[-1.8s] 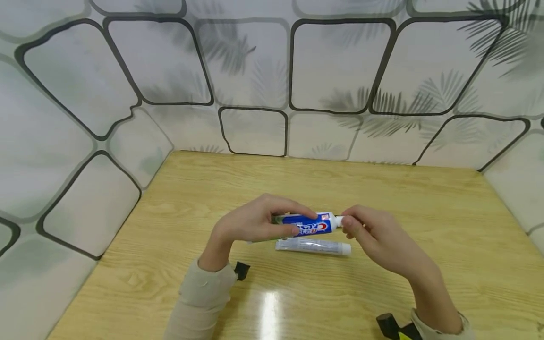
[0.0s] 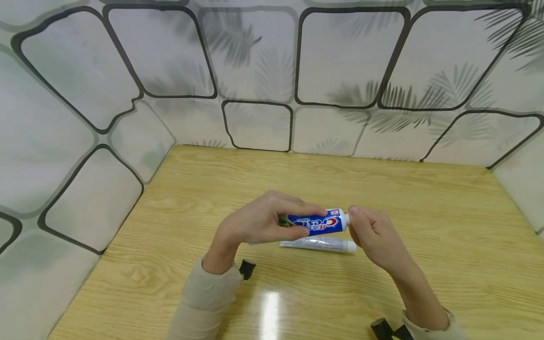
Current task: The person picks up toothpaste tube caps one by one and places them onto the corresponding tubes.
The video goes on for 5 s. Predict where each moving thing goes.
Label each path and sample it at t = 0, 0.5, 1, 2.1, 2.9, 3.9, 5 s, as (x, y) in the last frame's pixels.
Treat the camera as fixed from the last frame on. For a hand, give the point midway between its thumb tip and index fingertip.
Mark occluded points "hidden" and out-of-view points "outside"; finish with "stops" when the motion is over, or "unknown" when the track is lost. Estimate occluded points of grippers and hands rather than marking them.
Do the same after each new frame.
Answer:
blue and green Crest toothpaste tube: (307, 224) (305, 225) (303, 223) (302, 227) (305, 222) (318, 196) (321, 180)
small white toothpaste cap: (348, 219) (345, 220) (346, 218) (350, 215) (356, 211) (372, 197) (356, 184)
left hand: (316, 225) (316, 226) (315, 225) (309, 223) (298, 223) (290, 188) (297, 171)
right hand: (354, 224) (353, 226) (350, 222) (357, 219) (365, 215) (374, 202) (354, 187)

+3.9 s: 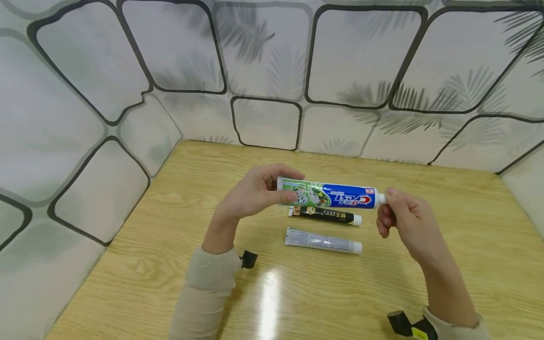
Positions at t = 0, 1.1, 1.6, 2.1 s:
blue and green Crest toothpaste tube: (327, 195) (328, 179) (328, 188) (328, 189)
small white toothpaste cap: (382, 198) (363, 185) (358, 193) (358, 195)
left hand: (299, 186) (304, 169) (306, 179) (306, 181)
right hand: (384, 204) (362, 188) (359, 199) (361, 200)

